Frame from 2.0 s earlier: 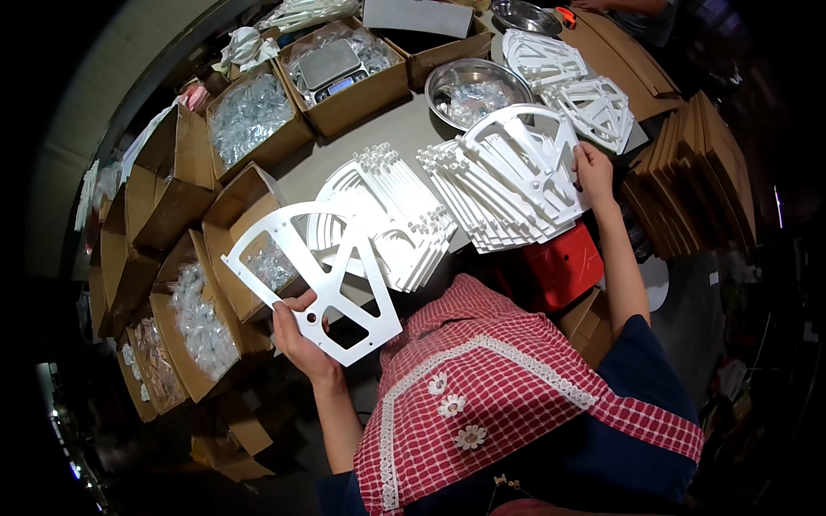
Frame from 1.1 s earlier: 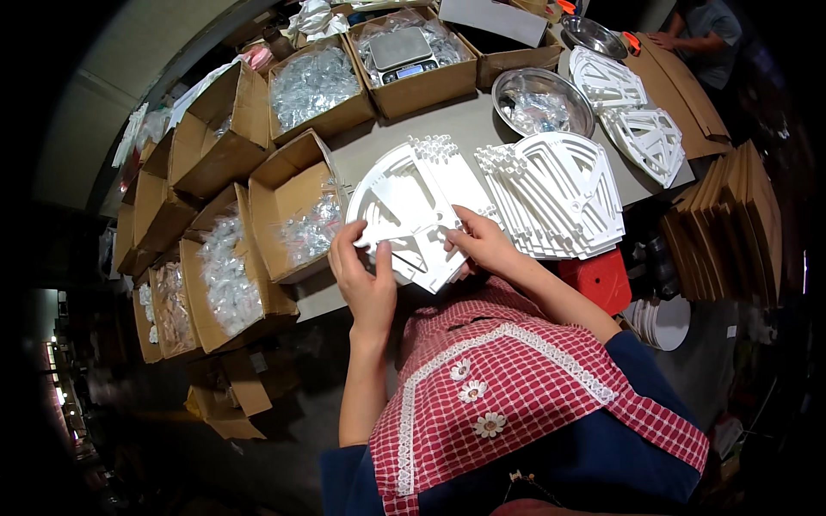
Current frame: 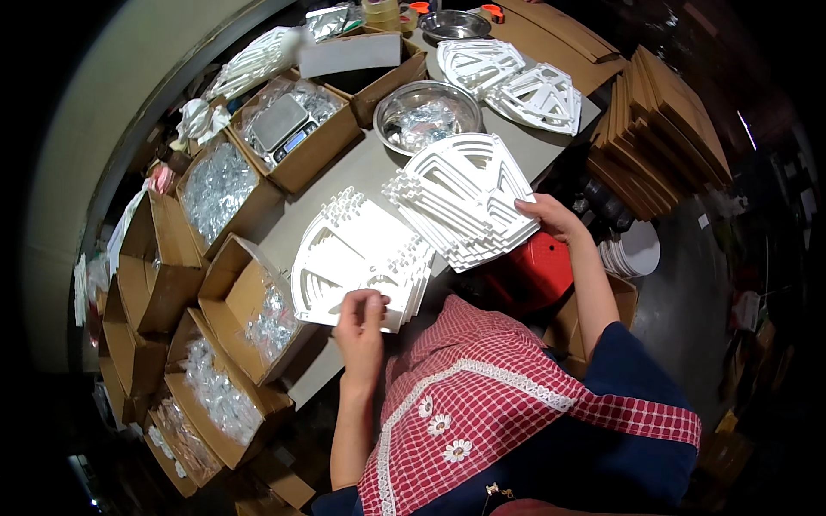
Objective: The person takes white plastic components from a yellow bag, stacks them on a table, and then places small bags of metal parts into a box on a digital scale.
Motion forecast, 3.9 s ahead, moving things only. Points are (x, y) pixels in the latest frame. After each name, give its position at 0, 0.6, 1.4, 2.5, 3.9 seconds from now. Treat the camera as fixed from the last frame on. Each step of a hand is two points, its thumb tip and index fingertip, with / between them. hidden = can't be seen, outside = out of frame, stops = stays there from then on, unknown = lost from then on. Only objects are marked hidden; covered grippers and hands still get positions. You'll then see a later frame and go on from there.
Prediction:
white fan-shaped plastic bracket: (481, 184) (489, 184) (492, 174) (568, 155) (463, 17)
stack of white plastic brackets: (462, 203) (465, 202) (480, 194) (562, 175) (468, 61)
left hand: (374, 297)/(377, 295) (462, 293)/(450, 276) (457, 279)/(459, 277) (474, 216)/(490, 231) (427, 48)/(424, 42)
right hand: (517, 201)/(508, 204) (534, 215)/(504, 209) (521, 222)/(514, 216) (612, 218)/(594, 205) (505, 49)/(500, 53)

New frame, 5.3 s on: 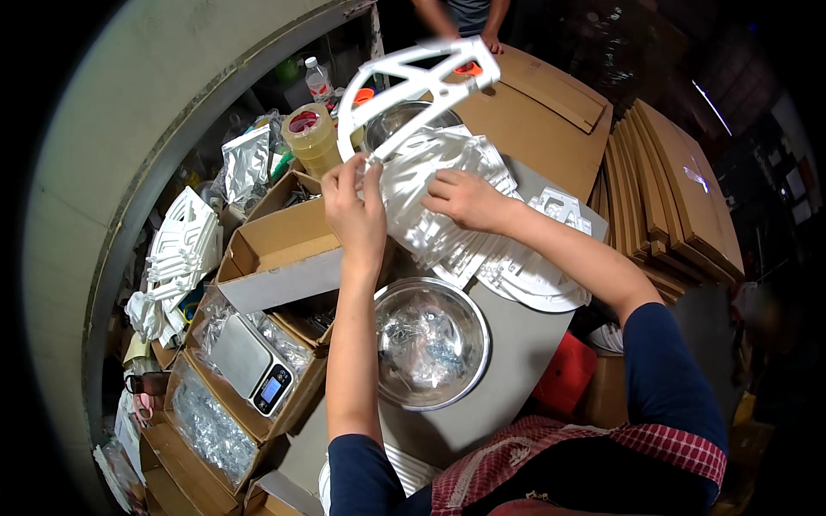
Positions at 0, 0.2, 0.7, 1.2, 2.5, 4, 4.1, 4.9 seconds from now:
white fan-shaped plastic bracket: (377, 513) (377, 513) (377, 513) (377, 513) (377, 513) (503, 470) (511, 462) (562, 263)
white fan-shaped plastic bracket: (413, 90) (397, 72) (413, 100) (427, 143) (434, 172) stops
stack of white plastic brackets: (445, 193) (438, 190) (441, 196) (429, 198) (449, 189) stops
stack of white plastic brackets: (403, 471) (403, 471) (403, 471) (403, 471) (403, 471) (505, 461) (515, 449) (547, 244)
left hand: (376, 167)/(364, 157) (361, 159)/(349, 150) (370, 174)/(361, 163) (384, 186)/(374, 179) outside (447, 466)/(440, 437) (455, 460)/(448, 431) (520, 321)/(522, 331)
right hand: (446, 207)/(428, 201) (432, 184)/(415, 171) (457, 217)/(429, 209) (429, 215)/(414, 206) (457, 466)/(447, 443) (554, 439)/(549, 392) (563, 429)/(559, 378) (580, 206)/(571, 180)

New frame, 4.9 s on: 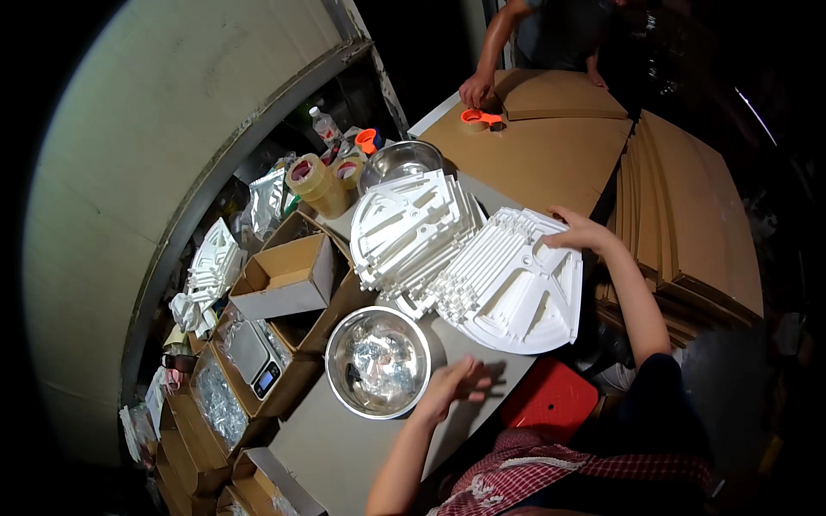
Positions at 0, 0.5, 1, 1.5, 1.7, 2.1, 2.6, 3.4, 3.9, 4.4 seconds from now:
steel bowl: (378, 361) (383, 377) (356, 250) (405, 123) (399, 123) (403, 119) (379, 331) (382, 360) stops
bunch of small hardware bags: (381, 366) (386, 375) (376, 257) (417, 136) (393, 171) (393, 171) (393, 171) (393, 171) hidden hidden
small white-sided cardboard box: (283, 276) (283, 276) (283, 276) (283, 276) (288, 279) (295, 373) (357, 428) (368, 425) (368, 451) (282, 428)
digital scale: (254, 357) (254, 357) (254, 357) (254, 357) (254, 357) (254, 357) (254, 357) (251, 353) (249, 445) (329, 464)
left hand: (464, 356)/(480, 365) (384, 426)/(387, 418) (296, 368)/(283, 341) (274, 319)/(265, 293) (277, 323)/(269, 313) (302, 421)/(303, 423) (334, 439)/(332, 432) (259, 357)/(231, 351) (259, 450)/(236, 439) (344, 453)/(313, 453)
right hand: (545, 241)/(547, 213) (484, 369)/(475, 340) (436, 250)/(428, 255) (441, 125)/(430, 91) (444, 132)/(421, 100) (459, 141)/(460, 121) (448, 321)/(451, 312) (440, 369)/(457, 352) (393, 423)/(383, 403) (331, 413)/(311, 384)

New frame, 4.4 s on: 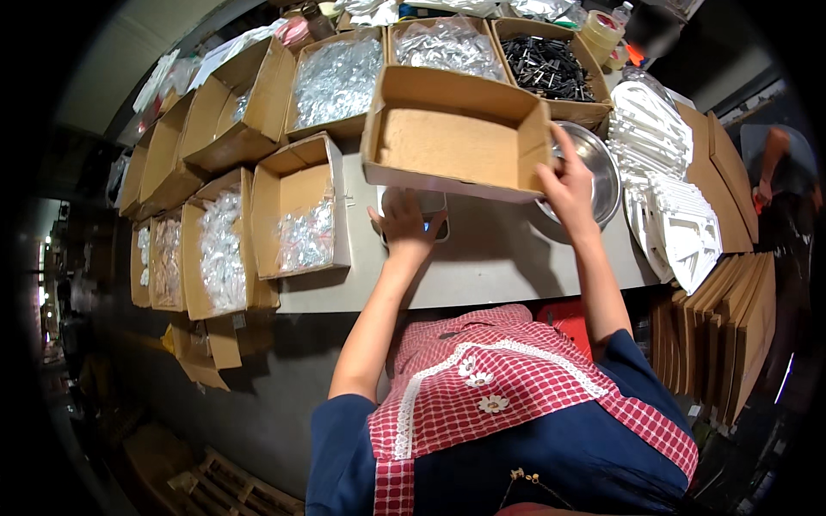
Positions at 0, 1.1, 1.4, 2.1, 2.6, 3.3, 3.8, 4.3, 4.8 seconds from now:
small white-sided cardboard box: (458, 134) (406, 163) stops
small bag of silver screws: hidden hidden hidden (151, 160) (127, 168) (151, 137) (174, 112) (177, 114) (181, 116)
small bag of metal fittings: hidden hidden hidden hidden hidden hidden (167, 84) (174, 86) (183, 89)
left hand: (442, 217)/(408, 192) (129, 186)/(125, 184) (156, 178)/(155, 178) (139, 158)/(144, 155) (130, 154)/(134, 139) (206, 153)/(208, 148) (176, 81)/(182, 90) (248, 130)/(251, 124) (237, 112)/(240, 111)
right hand: (544, 167)/(553, 131) (457, 282)/(469, 265) (455, 287)/(471, 273) (459, 288)/(478, 276) (461, 259)/(470, 232) (489, 265)/(490, 254) (484, 263)/(483, 252) stops

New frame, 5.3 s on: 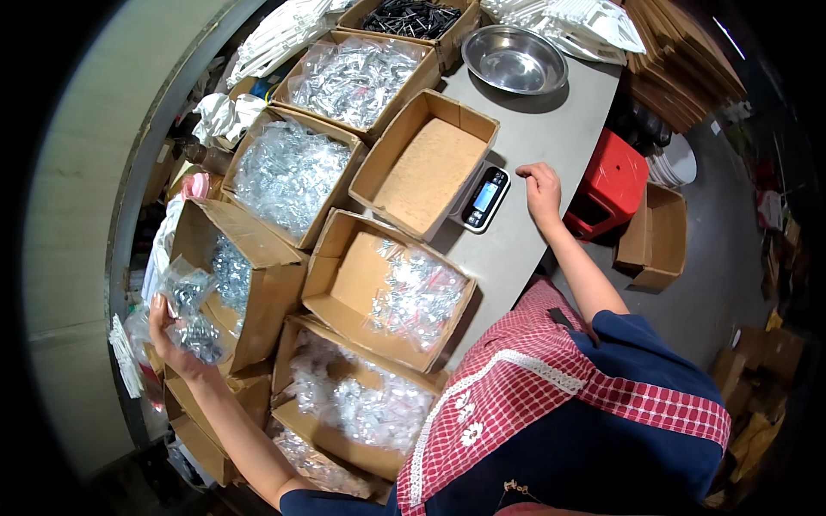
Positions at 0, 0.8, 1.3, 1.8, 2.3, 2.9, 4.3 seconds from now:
small bag of silver screws: (197, 338) (407, 294) (429, 276) (419, 251) (396, 244) (435, 195) (447, 186)
small bag of metal fittings: (181, 299) (383, 222) (409, 217) (406, 197) (382, 215) (437, 153) (437, 153)
small bag of bluish screws: (191, 284) (360, 261) (392, 248) (396, 227) (417, 187) stops
left hand: (157, 298)/(169, 291) (337, 243)/(355, 231) (378, 225)/(383, 215) (373, 198)/(387, 185) (357, 189)/(374, 194) (353, 194)/(369, 181) (263, 213)/(258, 208)
right hand: (531, 177)/(522, 174) (517, 188)/(498, 182) (535, 145)/(527, 151) stops

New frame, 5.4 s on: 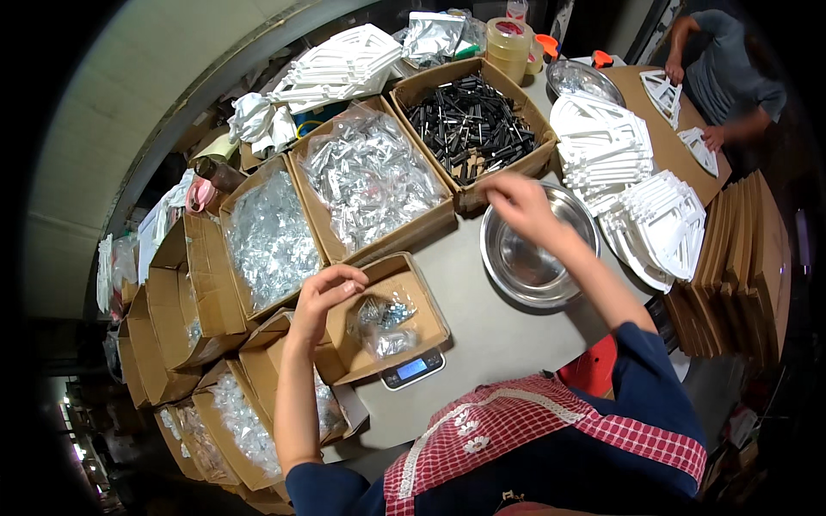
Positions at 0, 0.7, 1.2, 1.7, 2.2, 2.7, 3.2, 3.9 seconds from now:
clear bag of small metal parts: (365, 313) (395, 310) (395, 310) hidden hidden hidden hidden hidden
small bag of white plastic parts: hidden hidden hidden (236, 404) (223, 432) (206, 428) (178, 445) (167, 421)
small bag of wooden dowels: hidden hidden hidden hidden hidden (204, 425) (180, 446) (170, 423)
left hand: (351, 285)/(360, 279) (282, 389)/(275, 381) (308, 341)/(310, 340) (247, 397)/(239, 396) (215, 426)/(217, 419) (207, 425)/(204, 423) (168, 436)/(170, 433) (165, 415)/(167, 419)
right hand: (493, 200)/(486, 190) (451, 208)/(443, 194) (429, 314)/(415, 308) (434, 387)/(427, 381) (443, 374)/(438, 372) (442, 371)/(438, 362) (461, 366)/(463, 353) (434, 399)/(439, 384)

